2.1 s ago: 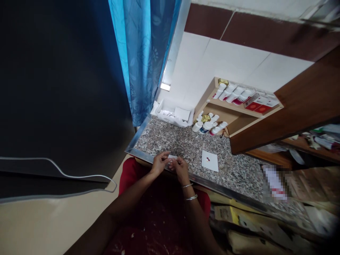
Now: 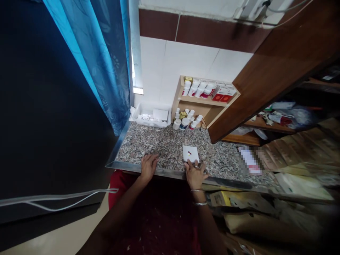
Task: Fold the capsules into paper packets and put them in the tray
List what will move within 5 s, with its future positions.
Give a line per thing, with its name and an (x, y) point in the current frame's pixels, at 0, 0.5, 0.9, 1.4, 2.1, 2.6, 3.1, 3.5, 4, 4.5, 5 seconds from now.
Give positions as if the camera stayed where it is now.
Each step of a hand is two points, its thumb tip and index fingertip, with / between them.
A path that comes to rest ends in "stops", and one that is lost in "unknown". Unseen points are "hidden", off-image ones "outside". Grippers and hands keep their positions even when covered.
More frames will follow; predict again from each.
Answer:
white paper square with red capsules: (191, 154) (168, 152) (159, 153) (161, 155) (163, 156) (163, 157) (162, 154) stops
right hand: (186, 164)/(188, 160) (162, 164)/(167, 157) (154, 166)/(158, 159) (172, 161)/(168, 156) (167, 163)/(165, 163) (166, 164)/(164, 164) (166, 155)/(166, 156) (166, 155)/(166, 152) (161, 156)/(161, 155) stops

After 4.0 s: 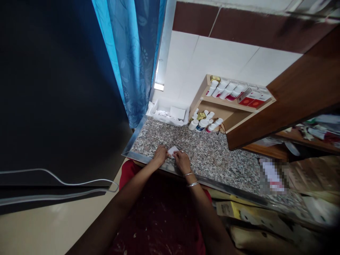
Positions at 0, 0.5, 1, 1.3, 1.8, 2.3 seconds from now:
left hand: (170, 155)/(168, 155) (166, 156)/(166, 155) (172, 155)/(173, 155) (173, 155)/(178, 153) (175, 159)/(177, 159) (176, 163)/(177, 161)
right hand: (174, 154)/(174, 153) (173, 154)/(174, 152) (174, 156)/(173, 153) (175, 158)/(174, 152) (185, 156)/(183, 156) (184, 157)/(184, 158)

